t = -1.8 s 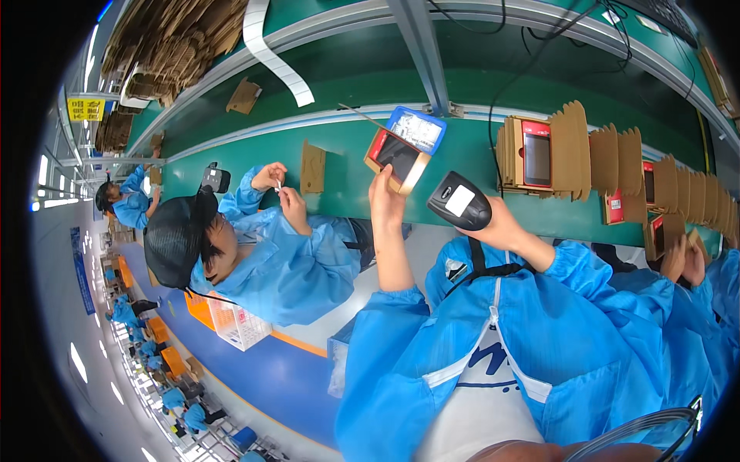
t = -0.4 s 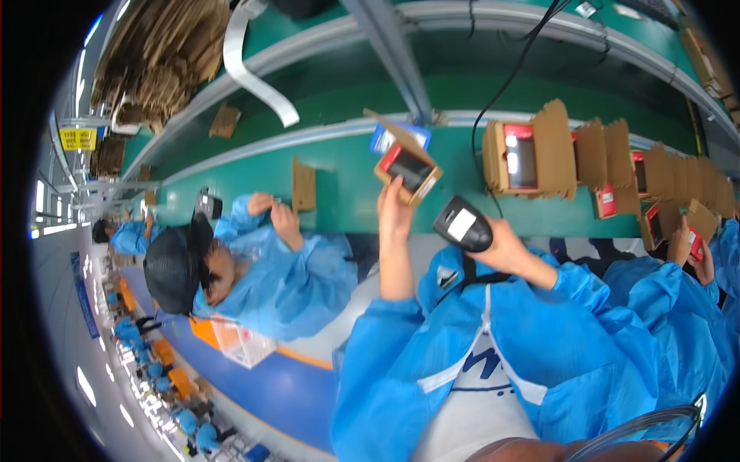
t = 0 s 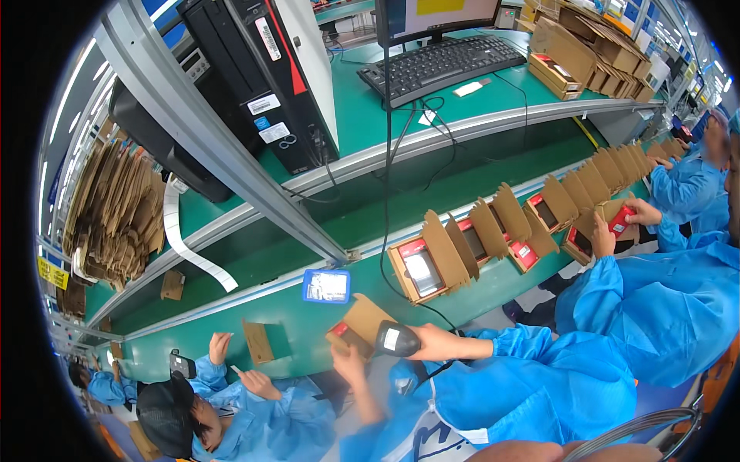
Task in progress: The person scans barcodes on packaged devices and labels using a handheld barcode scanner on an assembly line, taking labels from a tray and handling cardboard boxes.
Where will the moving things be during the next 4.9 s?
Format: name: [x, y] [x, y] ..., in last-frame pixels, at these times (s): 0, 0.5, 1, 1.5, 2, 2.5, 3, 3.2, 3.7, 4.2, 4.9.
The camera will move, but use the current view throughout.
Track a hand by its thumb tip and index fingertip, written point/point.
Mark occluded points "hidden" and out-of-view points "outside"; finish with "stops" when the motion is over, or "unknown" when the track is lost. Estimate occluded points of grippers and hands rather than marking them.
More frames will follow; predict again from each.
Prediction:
black handheld barcode scanner: [395, 340] [403, 332] [393, 322] [396, 320] [389, 311] [375, 318] [383, 319] [385, 323] [383, 324] [351, 317] [416, 306]
open cardboard box with red device: [356, 331] [373, 313] [370, 322] [373, 320] [372, 320] [367, 328] [371, 317] [377, 321] stops
small white barcode label: hidden hidden hidden hidden hidden hidden hidden hidden [319, 286] [306, 293] [381, 324]
left hand: [354, 346]/[332, 340] [385, 315]/[354, 305] [365, 325]/[343, 326] [368, 325]/[346, 324] [371, 323]/[353, 321] [360, 338]/[347, 333] [344, 318]/[325, 320] [328, 287]/[323, 280] [324, 291]/[321, 286] [300, 296]/[301, 289] [374, 335]/[373, 337]
right hand: [404, 358]/[393, 330] [411, 350]/[404, 326] [399, 337]/[404, 333] [401, 336]/[406, 336] [389, 330]/[388, 319] [376, 335]/[373, 321] [385, 338]/[384, 328] [388, 343]/[387, 333] [386, 342]/[387, 335] [355, 341]/[351, 323] [408, 333]/[407, 320]

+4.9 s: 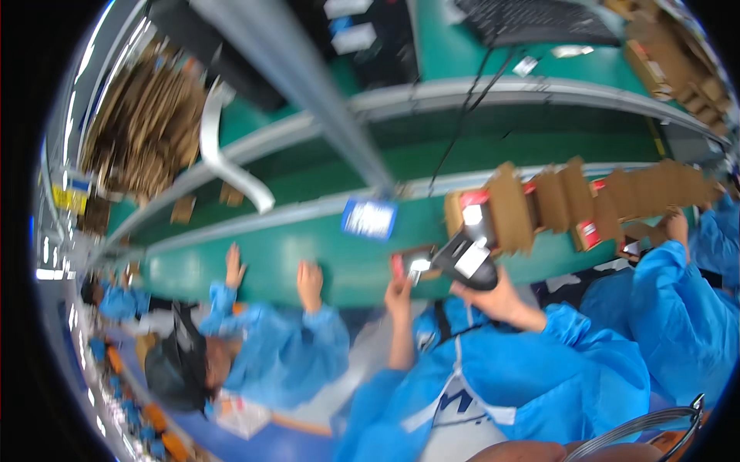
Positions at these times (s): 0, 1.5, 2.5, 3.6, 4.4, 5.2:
black handheld barcode scanner: [467, 262] [667, 310] [425, 288] [433, 295] [445, 302] [437, 290]
open cardboard box with red device: [476, 219] [476, 219] [364, 246] [374, 241] [371, 239] [380, 239]
left hand: [407, 278]/[406, 280] [446, 236]/[437, 228] [353, 254]/[355, 244] [362, 248]/[365, 241] [358, 244]/[362, 238] [366, 243]/[369, 237]
right hand: [453, 289]/[453, 274] [689, 346]/[697, 317] [429, 313]/[420, 275] [437, 319]/[431, 281] [448, 327]/[443, 287] [439, 315]/[437, 283]

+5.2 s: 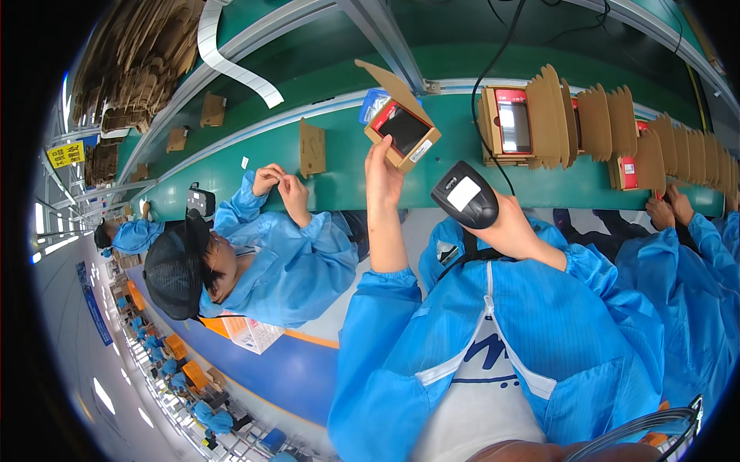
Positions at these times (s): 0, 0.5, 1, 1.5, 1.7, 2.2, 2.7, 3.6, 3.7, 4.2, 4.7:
black handheld barcode scanner: [465, 195] [454, 182] [472, 195] [480, 213] [480, 214] [471, 222] [491, 249] [470, 227] [466, 220] [467, 200] [469, 172]
open cardboard box with red device: [402, 131] [409, 133] [404, 127] [434, 161] [442, 176] [441, 176] [440, 174] [434, 175] [428, 173] [440, 175] [428, 172]
left hand: [386, 137]/[390, 132] [393, 139]/[395, 134] [390, 134]/[394, 129] [418, 167]/[425, 160] [430, 182]/[435, 176] [431, 178]/[433, 175] [427, 174]/[431, 170] [420, 184]/[394, 164] [417, 186]/[389, 162] [450, 167]/[438, 145] [419, 162]/[400, 157]
right hand: [465, 224]/[465, 187] [452, 210]/[453, 181] [466, 221]/[470, 204] [476, 238]/[476, 204] [479, 234]/[481, 207] [463, 241]/[471, 226] [478, 268]/[487, 255] [467, 248]/[474, 223] [464, 238]/[472, 212] [470, 225]/[473, 190] [465, 193]/[471, 191]

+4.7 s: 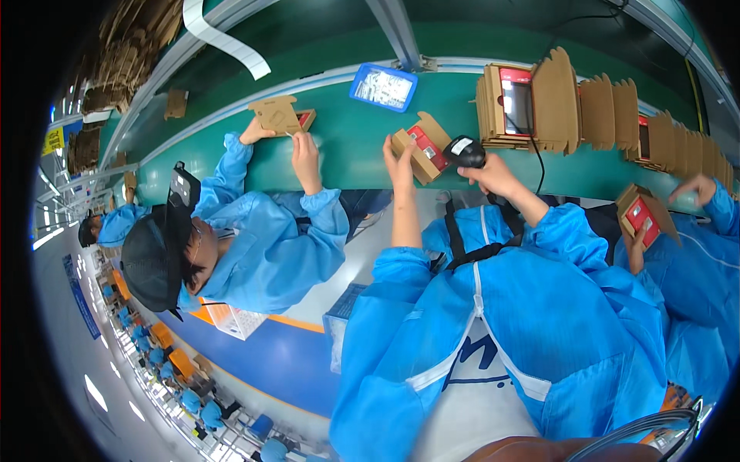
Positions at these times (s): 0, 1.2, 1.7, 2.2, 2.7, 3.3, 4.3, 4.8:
black handheld barcode scanner: [465, 152] [458, 147] [445, 138] [431, 155] [459, 155] [455, 155] stops
open cardboard box with red device: [422, 150] [419, 150] [415, 152] [420, 140] [454, 124] stops
small white barcode label: hidden hidden hidden hidden hidden [370, 85] [406, 107] [419, 103]
left hand: [411, 141]/[391, 135] [414, 146]/[389, 137] [399, 159]/[375, 149] [395, 144]/[399, 140] [390, 87]/[382, 77] [374, 86]/[371, 81] [398, 105]/[406, 96] [410, 102]/[416, 94]
right hand: [460, 174]/[466, 172] [454, 167]/[458, 163] [437, 156]/[440, 150] [428, 175]/[434, 165] [449, 179]/[453, 167] [446, 174]/[451, 169] [437, 178]/[444, 154] [436, 178]/[446, 151]

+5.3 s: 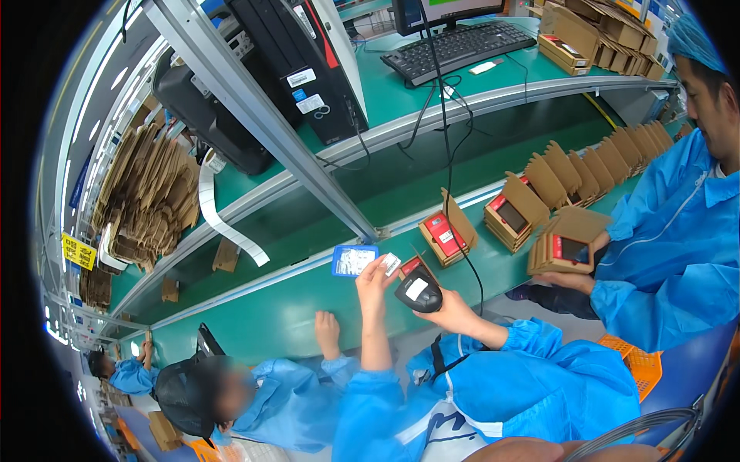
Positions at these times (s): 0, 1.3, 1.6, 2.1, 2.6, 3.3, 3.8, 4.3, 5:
black handheld barcode scanner: [419, 292] [468, 284] [475, 285] [450, 319] [398, 320] [368, 316] [375, 311] [366, 320] [374, 317]
open cardboard box with red device: [416, 271] [387, 310] [279, 315] stops
left hand: [383, 263]/[386, 256] [412, 321]/[370, 312] [397, 343]/[370, 335] [478, 344]/[476, 326] [447, 330]/[436, 319] [414, 327]/[399, 311] [418, 323]/[405, 308] [406, 336]/[397, 328] [414, 332]/[409, 321]
right hand: [416, 313]/[418, 292] [463, 302]/[465, 293] [468, 309]/[468, 291] [461, 332]/[460, 298] [516, 300]/[516, 255] [554, 319]/[555, 301] [546, 311]/[544, 298] [526, 360]/[529, 353] outside

